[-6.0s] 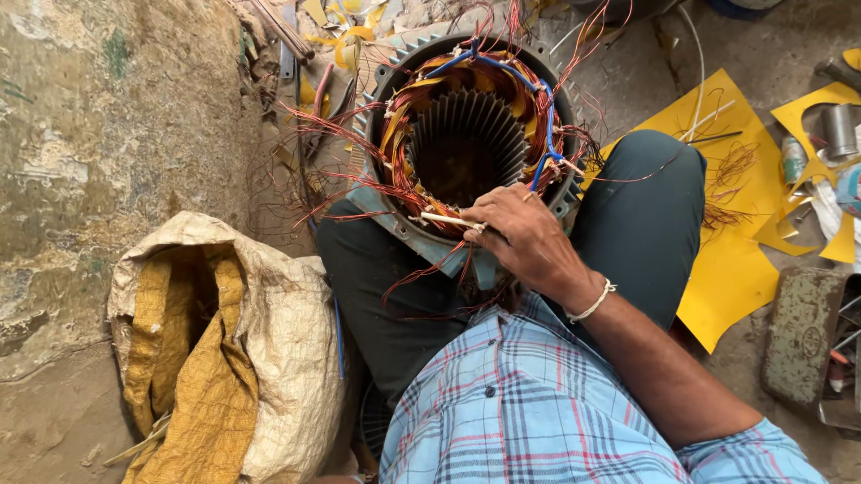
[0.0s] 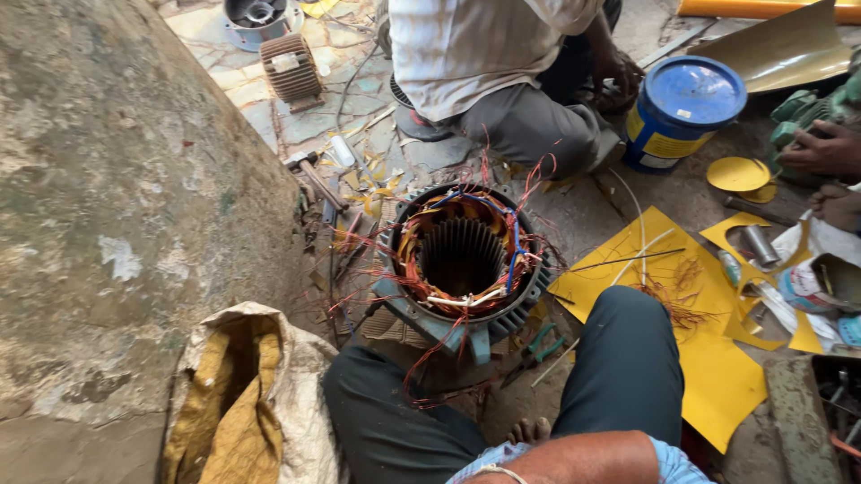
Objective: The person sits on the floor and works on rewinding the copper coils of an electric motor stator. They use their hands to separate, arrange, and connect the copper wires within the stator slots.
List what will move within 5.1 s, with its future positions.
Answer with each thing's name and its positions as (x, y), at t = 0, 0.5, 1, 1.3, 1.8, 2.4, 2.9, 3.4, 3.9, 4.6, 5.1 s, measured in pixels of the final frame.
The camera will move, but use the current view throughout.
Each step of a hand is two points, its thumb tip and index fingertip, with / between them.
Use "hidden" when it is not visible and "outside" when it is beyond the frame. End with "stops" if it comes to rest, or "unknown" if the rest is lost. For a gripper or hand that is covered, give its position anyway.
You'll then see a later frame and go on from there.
right hand: (731, 153)/(747, 135) (740, 150)/(729, 127) (731, 158)/(700, 144) (735, 157)/(694, 149) (710, 163)/(677, 148) (695, 175)/(666, 153) (675, 190)/(632, 175) (707, 177)/(667, 158) (731, 176)/(689, 160) (726, 161)/(692, 151) (702, 180)/(660, 158)

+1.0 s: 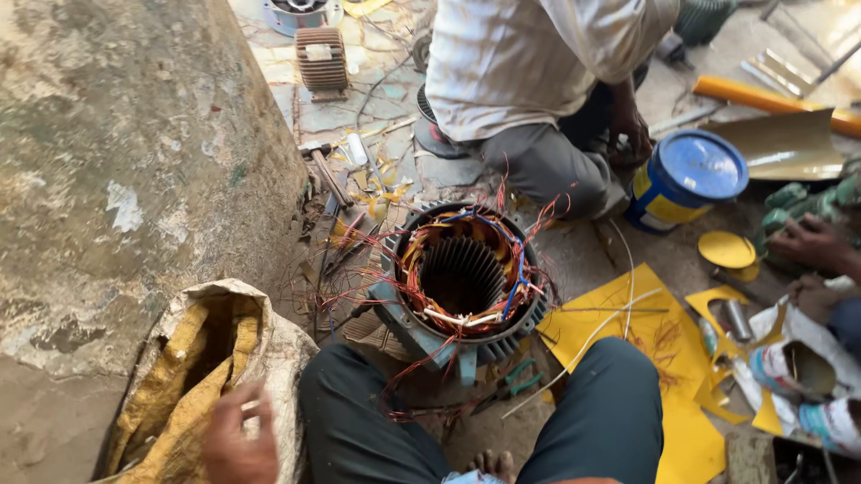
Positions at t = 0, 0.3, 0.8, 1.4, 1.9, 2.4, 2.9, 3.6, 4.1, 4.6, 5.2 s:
left hand: (273, 396)/(261, 382) (391, 346)/(390, 334) (453, 297)/(449, 287) (461, 303)/(458, 301) (464, 305)/(461, 303) (463, 304)/(460, 303) (466, 303)/(462, 302) (465, 303)/(462, 302) (468, 303)/(465, 301) (463, 297)/(458, 282) (455, 287)/(453, 279)
right hand: (739, 233)/(711, 212) (743, 232)/(704, 216) (718, 234)/(688, 213) (703, 243)/(678, 216) (681, 255)/(641, 232) (713, 247)/(678, 220) (737, 250)/(698, 227) (735, 236)/(703, 218) (709, 249)/(671, 219) (707, 209)/(691, 189) (579, 298)/(563, 293)

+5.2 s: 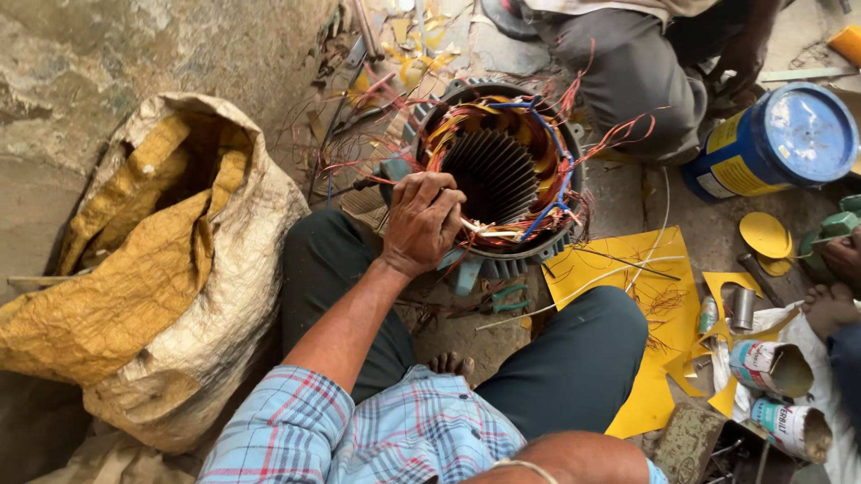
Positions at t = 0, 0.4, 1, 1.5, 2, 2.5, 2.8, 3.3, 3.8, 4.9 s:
left hand: (458, 206)/(459, 197) (460, 207)/(459, 200) (457, 205)/(454, 200) (458, 205)/(456, 199) (457, 203)/(456, 194) (441, 295)/(448, 270) (268, 216)/(258, 199) (421, 369)/(404, 362) (429, 234)/(419, 203) (465, 137)/(456, 150)
right hand: (588, 257)/(572, 247) (559, 275)/(540, 274) (564, 220)/(560, 196) (562, 195)/(553, 193) (577, 197)/(575, 186) (497, 284)/(495, 299) (504, 285)/(502, 300) (526, 267)/(514, 278) (516, 271)/(508, 280) (512, 275)/(505, 282)

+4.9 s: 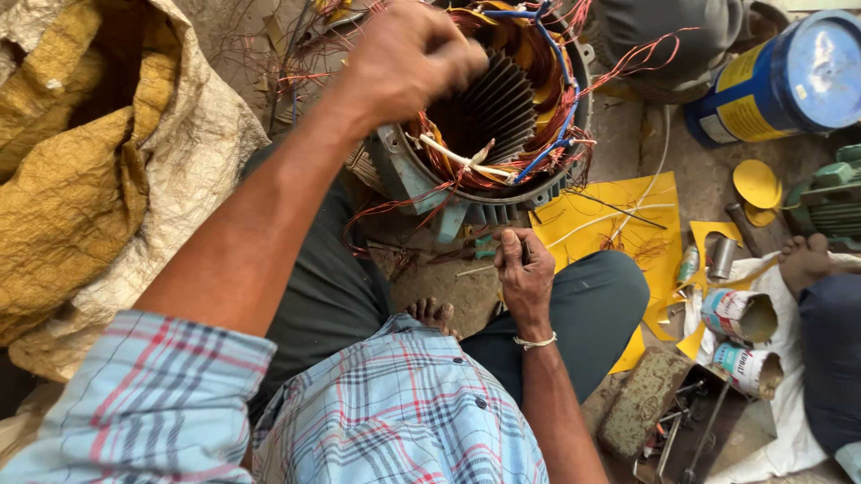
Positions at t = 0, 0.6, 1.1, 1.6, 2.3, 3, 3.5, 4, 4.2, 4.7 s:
bunch of copper lead wires: (316, 74) (316, 74) (316, 74) (316, 74) (316, 74) (316, 74) (316, 74) (316, 74) (316, 74) (349, 45)
left hand: (475, 56)/(460, 73) (403, 59)/(396, 73) (415, 113)/(410, 111) (433, 162)/(430, 135) (433, 166)/(434, 149) (367, 20)/(364, 23) (409, 51)/(402, 45) (405, 95)/(372, 68) (406, 64)/(374, 51) (373, 15)/(377, 36)
right hand: (506, 234)/(496, 240) (500, 234)/(491, 242) (498, 235)/(492, 246) stops

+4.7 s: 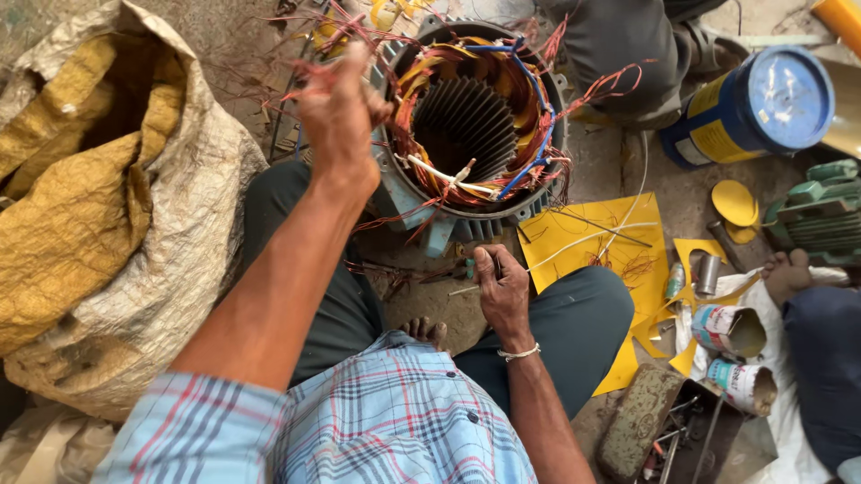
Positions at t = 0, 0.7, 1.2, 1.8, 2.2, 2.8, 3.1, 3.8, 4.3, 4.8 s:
bunch of copper lead wires: (330, 81) (345, 136) (335, 141) (332, 144) (292, 137) (266, 120) (260, 58) (303, 50) (261, 134) (192, 179)
left hand: (353, 55)/(358, 73) (273, 86)/(298, 111) (278, 99)/(304, 123) (289, 98)/(317, 117) (311, 96)/(327, 110) (369, 137)/(343, 88) (373, 127)/(381, 54) (394, 100)/(395, 71) (348, 134)/(348, 120) (254, 111)/(266, 113)
right hand: (477, 252)/(472, 259) (497, 223)/(513, 230) (492, 225)/(517, 238) (499, 223)/(521, 236) (458, 216)/(463, 219) (402, 132)/(392, 126) (404, 140)/(397, 127) (405, 152)/(411, 125) (368, 158)/(351, 122) (354, 203)/(356, 182)

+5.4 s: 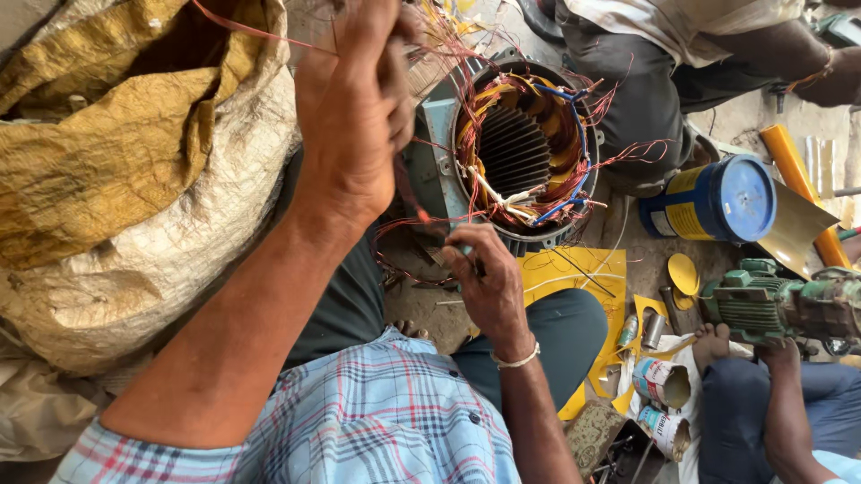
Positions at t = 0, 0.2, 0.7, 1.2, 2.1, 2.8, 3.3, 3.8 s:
bunch of copper lead wires: (404, 181) (451, 224) (645, 160) (474, 92) (439, 118) (459, 93) (459, 107) (443, 114)
left hand: (390, 13)/(410, 40) outside (514, 153)/(519, 147) (498, 208)/(500, 184) (491, 236)/(509, 196) (478, 232)/(497, 181) (472, 242)/(496, 196) (460, 242)/(488, 198)
right hand: (448, 253)/(455, 242) (474, 232)/(475, 228) (623, 160)/(606, 167) (545, 189)/(551, 172) (509, 246)/(514, 225) (511, 240)/(523, 222) (504, 255)/(514, 236) (509, 198)/(521, 169)

